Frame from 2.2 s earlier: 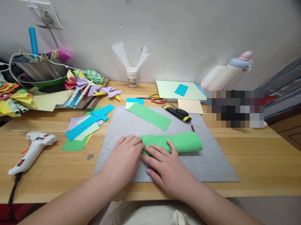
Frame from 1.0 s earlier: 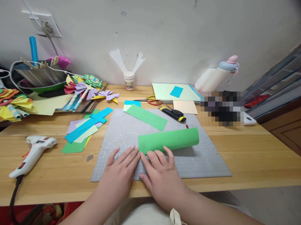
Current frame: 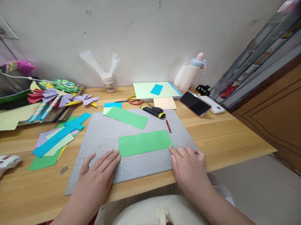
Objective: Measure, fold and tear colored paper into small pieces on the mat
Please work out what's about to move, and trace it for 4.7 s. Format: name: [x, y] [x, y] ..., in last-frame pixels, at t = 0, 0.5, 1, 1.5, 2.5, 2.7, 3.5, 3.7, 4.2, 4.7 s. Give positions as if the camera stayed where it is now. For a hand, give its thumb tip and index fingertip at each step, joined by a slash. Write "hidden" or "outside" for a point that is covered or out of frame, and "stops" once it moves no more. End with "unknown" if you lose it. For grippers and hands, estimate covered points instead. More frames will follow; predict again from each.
green paper sheet: [145, 143] [145, 143] [142, 146] [139, 153] [138, 152] [137, 152] [138, 151] [139, 151] stops
left hand: [110, 169]/[122, 159] [120, 162]/[125, 155] [148, 177]/[152, 154] [138, 188]/[145, 161] [132, 179]/[135, 169] [132, 179]/[135, 169] [137, 175]/[144, 166] [138, 176]/[147, 166] [131, 169]/[143, 166] [119, 171]/[136, 167]
right hand: [174, 155]/[169, 149] [173, 151]/[172, 151] [160, 157]/[155, 144] [156, 172]/[148, 155] [145, 175]/[143, 167] [156, 172]/[152, 165] [173, 167]/[165, 158] [167, 169]/[160, 160] stops

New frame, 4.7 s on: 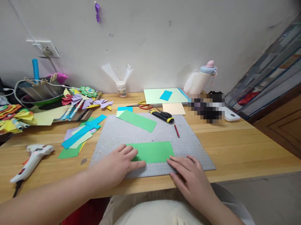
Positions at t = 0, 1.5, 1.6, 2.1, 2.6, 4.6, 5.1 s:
green paper sheet: [148, 153] [146, 153] [146, 153] [147, 151] [146, 141] [152, 157] [150, 156]
left hand: [129, 166]/[144, 165] [129, 160]/[127, 147] [129, 160]/[127, 148] [131, 157]/[127, 155] [127, 137]/[132, 136] unknown
right hand: [173, 172]/[167, 163] [174, 174]/[169, 159] [174, 173]/[170, 158] [175, 170]/[174, 151] [181, 145]/[183, 130] [174, 149]/[172, 146] [171, 150]/[170, 145]

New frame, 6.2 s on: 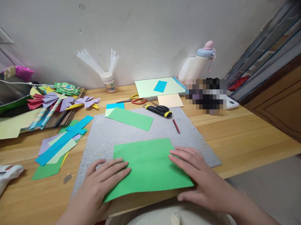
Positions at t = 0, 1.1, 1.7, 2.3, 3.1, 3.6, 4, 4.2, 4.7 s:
green paper sheet: [147, 165] [142, 152] [144, 150] [144, 150] [142, 152] stops
left hand: [109, 183]/[131, 170] [119, 159]/[114, 152] [138, 173]/[145, 160] [138, 173]/[145, 160] [166, 182]/[162, 162] [137, 190]/[134, 170] [113, 200]/[113, 178] [110, 186]/[106, 173] [122, 163]/[120, 152]
right hand: [180, 190]/[170, 159] [170, 150]/[178, 157] [165, 162]/[161, 153] [153, 181]/[149, 164] [182, 167]/[175, 156] [182, 168]/[176, 157] [182, 169]/[175, 158] [181, 168]/[175, 158] [175, 160]/[172, 146]

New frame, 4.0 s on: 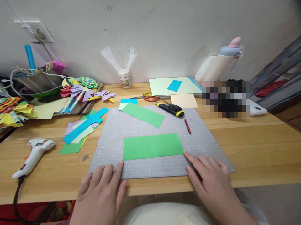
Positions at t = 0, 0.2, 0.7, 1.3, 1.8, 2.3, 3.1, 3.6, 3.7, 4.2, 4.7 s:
green paper sheet: [152, 146] [152, 147] [152, 146] [155, 145] [163, 173] [161, 162] [160, 147] [161, 133] [161, 134] [157, 159] [156, 156]
left hand: [121, 181]/[123, 163] [120, 169]/[117, 157] [132, 152]/[130, 142] [134, 150]/[129, 153] [121, 155]/[132, 150] [137, 146]/[139, 144] [144, 125]/[143, 128] [132, 118]/[129, 119] [131, 117]/[128, 117] [153, 151]/[152, 135] [149, 133]/[151, 127]
right hand: [189, 167]/[183, 156] [188, 166]/[183, 156] [183, 157]/[181, 143] [189, 153]/[188, 141] [187, 162]/[179, 154] [184, 161]/[179, 154] [170, 137]/[162, 129] [185, 124]/[174, 120] [183, 127]/[173, 122] [164, 139]/[160, 129] [163, 122]/[161, 117]

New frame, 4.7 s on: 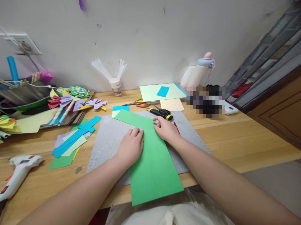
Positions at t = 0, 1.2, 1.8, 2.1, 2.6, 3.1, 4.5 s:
green paper sheet: [150, 160] [146, 148] [146, 148] [146, 149] [146, 149] [146, 148] [135, 145]
left hand: [143, 138]/[144, 132] [141, 137]/[142, 128] [141, 137]/[142, 127] [143, 142]/[143, 130] [143, 143]/[142, 131] [144, 157]/[143, 142] [144, 153]/[132, 131]
right hand: [156, 126]/[153, 122] [157, 122]/[157, 118] [158, 125]/[158, 121] [160, 131]/[160, 126] [161, 133]/[162, 128] [164, 146]/[163, 140] [195, 165]/[184, 161]

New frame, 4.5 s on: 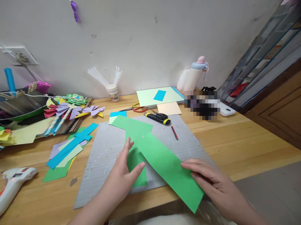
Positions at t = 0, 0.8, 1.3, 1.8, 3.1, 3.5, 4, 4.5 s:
green paper sheet: [137, 166] [137, 166] [137, 166] [137, 166] [153, 154] [148, 164] [146, 162] [150, 160]
torn green paper strip: [167, 166] [155, 187] [112, 156] [87, 138] stops
green paper strip: [132, 126] [132, 126] [132, 126] [132, 126] [132, 126] [134, 126] [133, 126] [138, 154]
left hand: [141, 161]/[128, 138] [123, 167]/[122, 152] unknown
right hand: [194, 173]/[182, 169] [178, 170]/[167, 178] [164, 163]/[161, 167] [156, 180]/[147, 170] [177, 149]/[163, 152] [177, 164]/[162, 160] [178, 162]/[165, 161] [176, 158]/[166, 159]

